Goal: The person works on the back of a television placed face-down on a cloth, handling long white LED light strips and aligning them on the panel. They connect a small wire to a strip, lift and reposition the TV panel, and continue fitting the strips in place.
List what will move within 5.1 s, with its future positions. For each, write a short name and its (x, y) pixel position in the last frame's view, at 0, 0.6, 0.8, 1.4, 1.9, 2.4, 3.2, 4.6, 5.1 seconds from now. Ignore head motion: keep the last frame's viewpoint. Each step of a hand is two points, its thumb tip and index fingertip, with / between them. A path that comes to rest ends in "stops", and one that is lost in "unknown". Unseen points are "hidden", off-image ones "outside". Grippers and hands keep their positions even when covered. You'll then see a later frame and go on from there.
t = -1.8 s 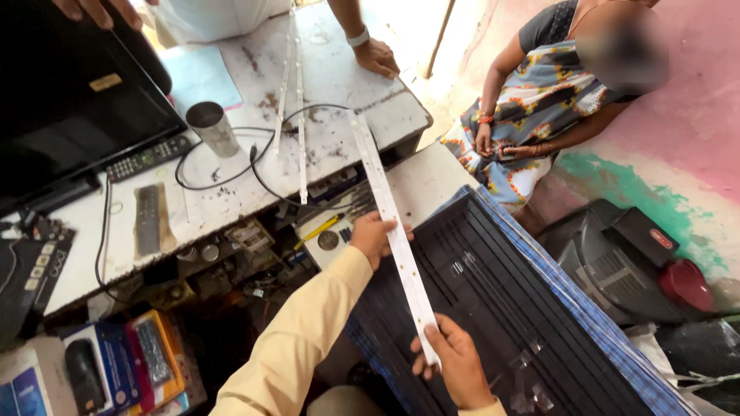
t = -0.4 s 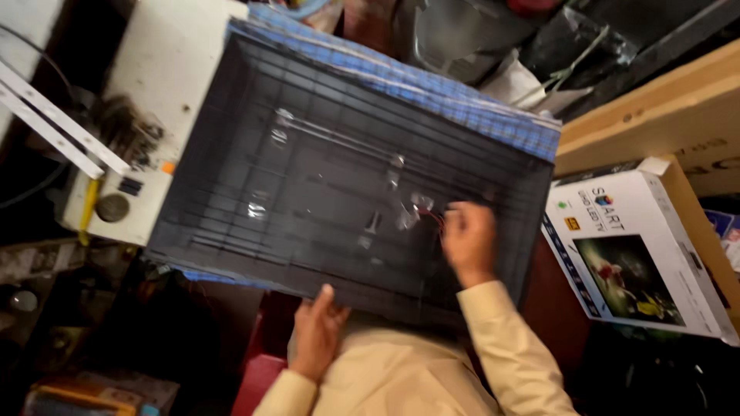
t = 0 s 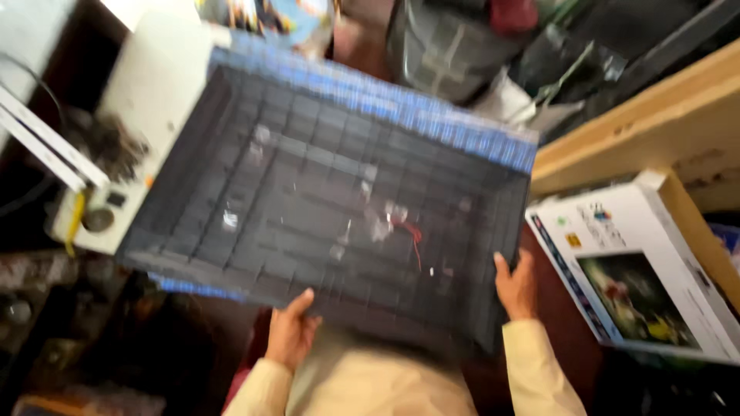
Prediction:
black TV back panel: (330, 208) (366, 229) (377, 210) (387, 103) (391, 92) (391, 82) (384, 74) (335, 107) (340, 144)
left hand: (310, 293)/(304, 284) (286, 239)/(301, 235) (293, 188)/(312, 191) (339, 40)/(317, 66) (374, 60)/outside (381, 63)/outside (373, 65)/outside (376, 102)/outside (344, 167)/(297, 52)
right hand: (496, 249)/(518, 242) (595, 236)/(578, 220) (616, 212)/(591, 217) (603, 156)/(590, 172) (617, 163)/(598, 164) (428, 135)/(437, 134) (460, 143)/(461, 147) unknown

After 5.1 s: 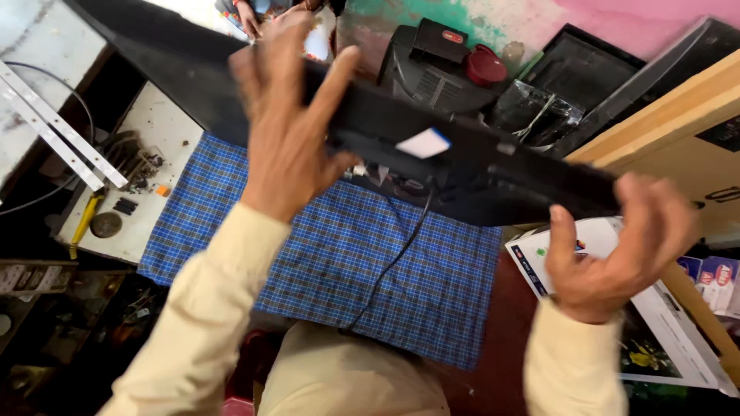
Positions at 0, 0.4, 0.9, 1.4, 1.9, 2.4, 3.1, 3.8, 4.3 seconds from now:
black TV back panel: (364, 133) (337, 240) (319, 264) (338, 222) (331, 218) stops
small red and black connector wire: hidden (434, 214) (434, 214) (434, 214) (434, 214) (423, 189) (468, 215) (463, 225) (455, 231)
left hand: (357, 167)/(332, 63) (260, 297)/(259, 258) (264, 352)/(272, 331) (298, 307)/(302, 287) (286, 306)/(279, 294) (387, 255)/(378, 244) (421, 280)/(419, 279) (430, 295)/(427, 295) (424, 285)/(432, 281)
right hand: (553, 213)/(583, 195) (504, 365)/(519, 344) (510, 328)/(503, 324) (502, 284)/(497, 278) (490, 278)/(495, 279) (389, 210)/(396, 212) (451, 221)/(448, 225) (445, 214)/(442, 215) (443, 215)/(439, 215)

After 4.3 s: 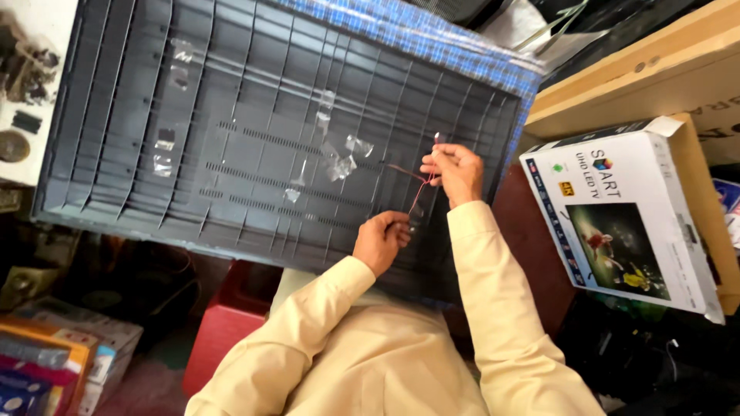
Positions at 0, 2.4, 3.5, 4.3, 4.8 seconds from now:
white LED strip: hidden outside (309, 179) (273, 172) (268, 183)
small red and black connector wire: (424, 180) hidden (403, 159) stops
left hand: (402, 220)/(412, 215) (114, 147)/(107, 126) (379, 218)/(378, 209) (344, 198)/(346, 193) (341, 216)/(342, 210)
right hand: (432, 138)/(429, 136) (359, 140)/(357, 137) (411, 230)/(394, 219) (413, 211)/(416, 203) (400, 217)/(405, 204)

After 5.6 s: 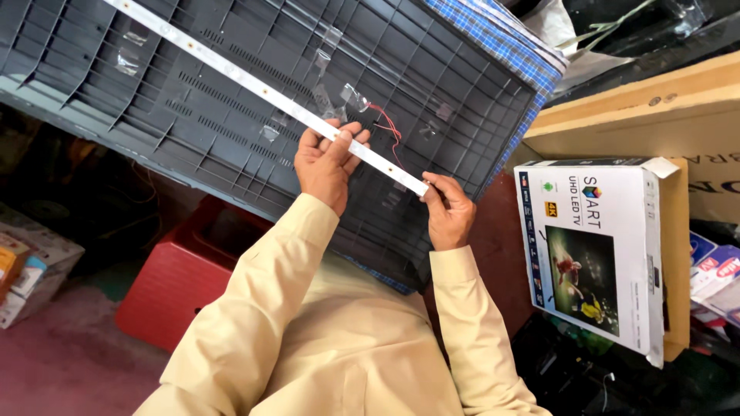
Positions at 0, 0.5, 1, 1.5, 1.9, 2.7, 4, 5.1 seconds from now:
left hand: (344, 134)/(336, 124) (348, 124)/(339, 116) (348, 126)/(339, 118) (349, 126)/(340, 118) (350, 129)/(343, 124) (388, 162)/(379, 149) stops

